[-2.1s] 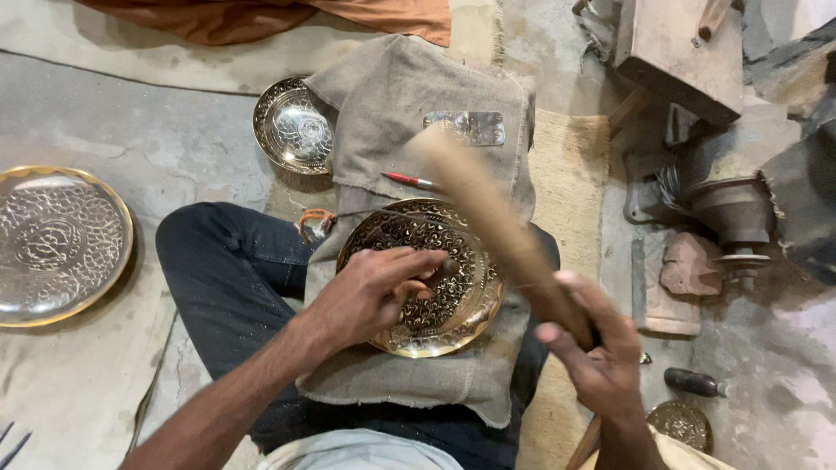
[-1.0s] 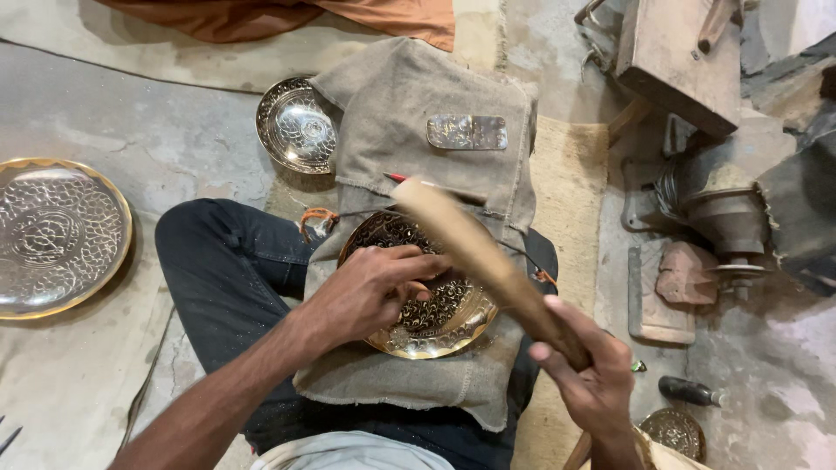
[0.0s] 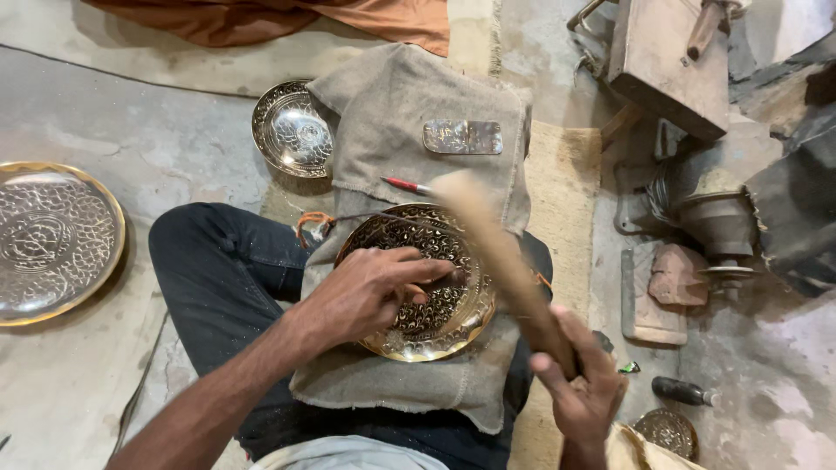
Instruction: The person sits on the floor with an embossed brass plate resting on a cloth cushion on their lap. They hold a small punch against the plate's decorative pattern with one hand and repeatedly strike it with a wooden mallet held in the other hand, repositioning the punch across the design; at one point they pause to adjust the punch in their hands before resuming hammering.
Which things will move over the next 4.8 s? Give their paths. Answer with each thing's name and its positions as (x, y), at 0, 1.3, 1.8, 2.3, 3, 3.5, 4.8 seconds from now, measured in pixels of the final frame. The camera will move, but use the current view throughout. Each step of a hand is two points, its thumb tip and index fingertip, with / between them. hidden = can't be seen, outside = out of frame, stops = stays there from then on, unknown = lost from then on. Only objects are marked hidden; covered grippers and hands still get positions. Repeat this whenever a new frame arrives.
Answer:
wooden mallet stick: (511, 272) (542, 266) (538, 224) (468, 277) (497, 279) (521, 248) (503, 269)
small metal punch: (456, 275) (435, 273) (435, 273) (424, 284) (431, 288) stops
left hand: (416, 292)/(451, 267) (393, 296)/(436, 260) (392, 301)/(432, 263) (390, 297)/(433, 272) (406, 314)/(436, 283) (401, 310)/(432, 276) (414, 314)/(433, 278)
right hand: (533, 354)/(565, 310) (546, 325)/(563, 275) (547, 326)/(574, 269) (520, 352)/(523, 295) (530, 359)/(554, 299) (544, 335)/(571, 283) (533, 357)/(564, 306)

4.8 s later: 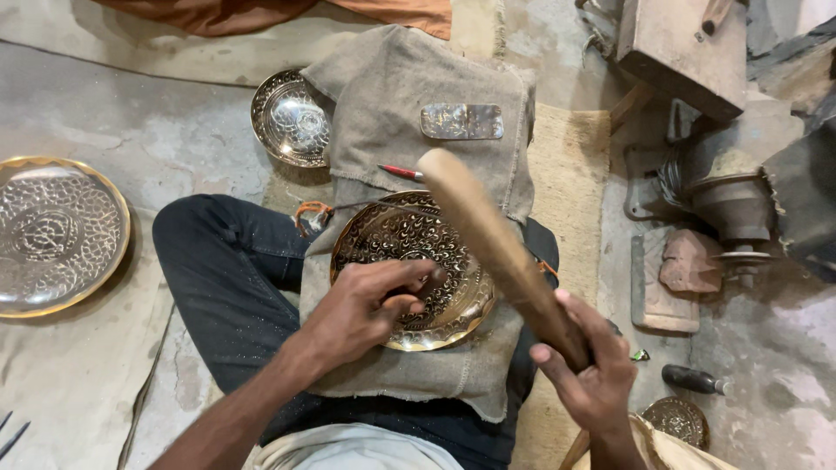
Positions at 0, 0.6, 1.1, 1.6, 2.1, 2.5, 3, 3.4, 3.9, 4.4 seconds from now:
wooden mallet stick: (507, 257) (521, 217) (509, 250) (472, 271) (486, 265) (484, 275) (529, 178) (468, 240) (476, 243) (483, 239)
right hand: (538, 346)/(570, 294) (543, 313)/(558, 260) (548, 333)/(548, 292) (524, 345)/(526, 293) (537, 345)/(537, 298) (535, 349)/(537, 298) (573, 284)/(588, 221) (530, 306)/(528, 251) (532, 320)/(531, 264) (549, 320)/(549, 268)

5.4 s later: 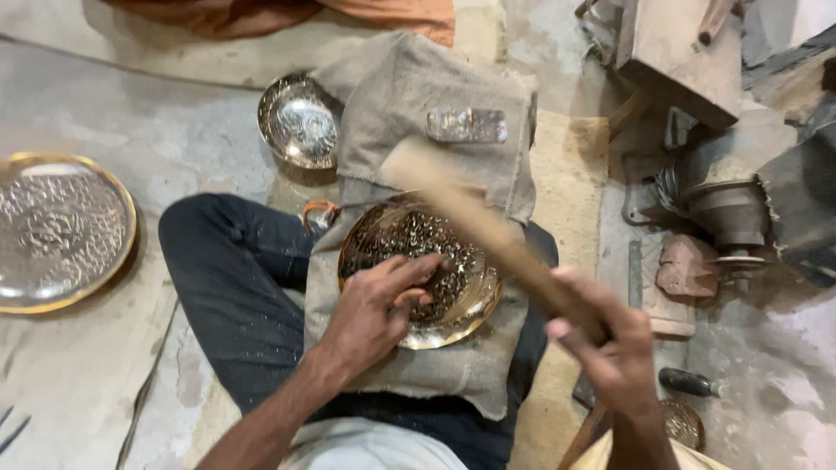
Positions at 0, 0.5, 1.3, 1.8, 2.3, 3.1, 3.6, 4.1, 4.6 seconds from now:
wooden mallet stick: (498, 238) (498, 245) (497, 250) (505, 244) (489, 254) (558, 228) (569, 234) (582, 234) (583, 231)
small metal punch: (443, 266) (441, 267) (444, 274) (449, 277) (457, 277) (460, 270) stops
left hand: (399, 296)/(443, 256) (407, 292)/(443, 259) (408, 292)/(441, 265) (431, 294)/(463, 258) (435, 295)/(460, 264) (424, 285)/(459, 257) (433, 290)/(458, 257) (424, 284)/(463, 261) (418, 283)/(463, 256)
right hand: (549, 319)/(553, 276) (546, 325)/(553, 276) (540, 337)/(556, 285) (536, 328)/(568, 279) (526, 331)/(551, 281) (579, 325)/(607, 277) (584, 320)/(609, 279) (586, 331)/(609, 282) (575, 332)/(594, 286)

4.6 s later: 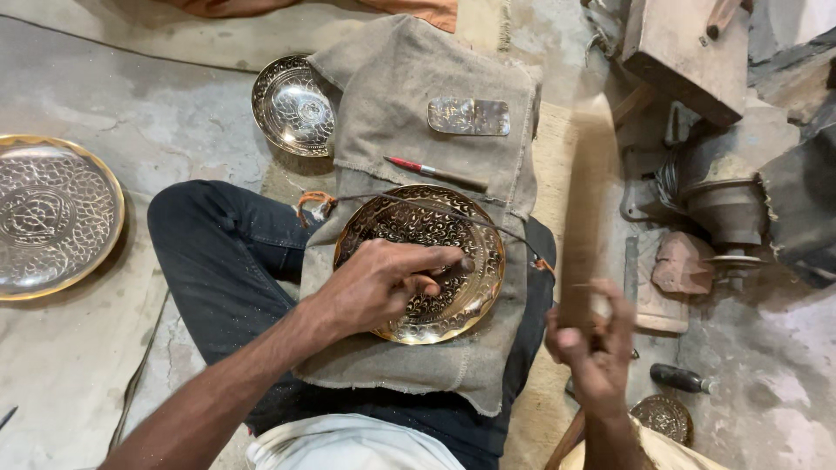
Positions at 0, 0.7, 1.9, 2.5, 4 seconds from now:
wooden mallet stick: (584, 228) (569, 240) (539, 263) (524, 262) (537, 249)
right hand: (572, 331)/(593, 284) (585, 336)/(607, 283) (563, 347)/(586, 303) (549, 343)/(577, 300) (567, 339)/(589, 295)

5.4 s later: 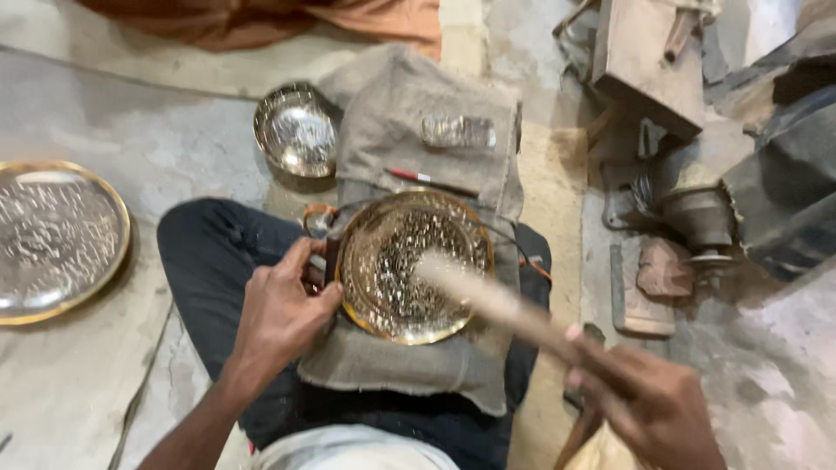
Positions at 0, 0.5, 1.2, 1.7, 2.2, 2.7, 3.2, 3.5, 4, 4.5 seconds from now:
wooden mallet stick: (525, 324) (553, 327) (547, 229) (519, 195) (490, 206) (463, 271) (477, 260) (486, 258) (501, 229) (482, 279)
small metal punch: (330, 261) (332, 250) (425, 285) (427, 285) (429, 283) (425, 285) (433, 289) (445, 285) (451, 284) (445, 296)
left hand: (332, 288)/(323, 253) (338, 273)/(330, 242) (420, 308)/(430, 270) (419, 305)/(429, 274) (419, 306)/(427, 271) (419, 306)/(433, 277) (421, 311)/(433, 278) (441, 312)/(444, 275) (437, 308)/(446, 276) (428, 312)/(453, 290)
right hand: (577, 385)/(574, 332) (595, 395)/(596, 346) (574, 319)/(591, 269) (566, 286)/(576, 228) (551, 296)/(552, 239) (532, 324)/(512, 284) (541, 327)/(535, 273) (539, 331)/(550, 272) (564, 299)/(568, 248) (549, 335)/(535, 290)

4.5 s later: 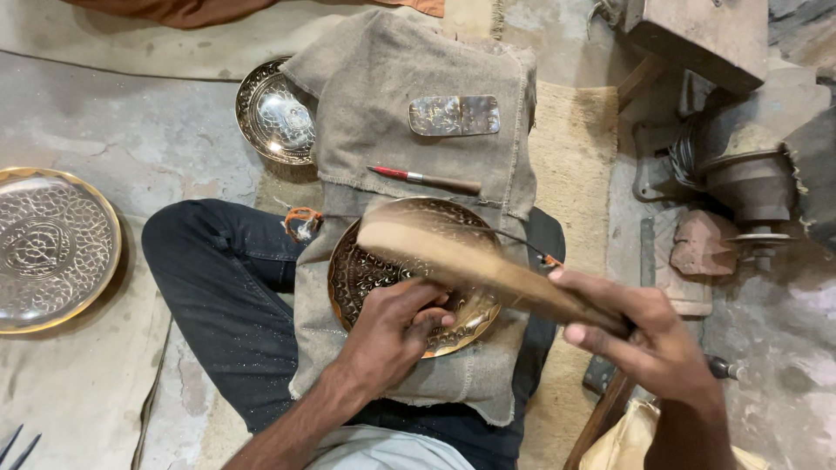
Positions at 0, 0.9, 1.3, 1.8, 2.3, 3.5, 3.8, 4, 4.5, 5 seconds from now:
wooden mallet stick: (494, 274) (508, 243) (482, 178) (493, 195) (483, 204) (465, 276) (470, 244) (446, 265) (477, 238) (529, 223)
small metal punch: (452, 295) (407, 296) (415, 288) (418, 286) (420, 287) (424, 299) (427, 279) (422, 289) (430, 277) (430, 277)
left hand: (434, 313)/(460, 289) (412, 318)/(419, 277) (405, 315)/(413, 277) (410, 312)/(412, 273) (406, 316)/(414, 277) (413, 316)/(431, 291) (417, 307)/(425, 268) (419, 304)/(422, 293) (410, 306)/(427, 267) (407, 308)/(429, 266)
right hand: (570, 338)/(554, 287) (564, 330)/(581, 270) (561, 290)/(564, 231) (578, 289)/(582, 232) (568, 298)/(570, 236) (545, 338)/(534, 285) (532, 314)/(540, 263) (555, 299)/(569, 241) (543, 327)/(536, 279) (558, 314)/(570, 264)

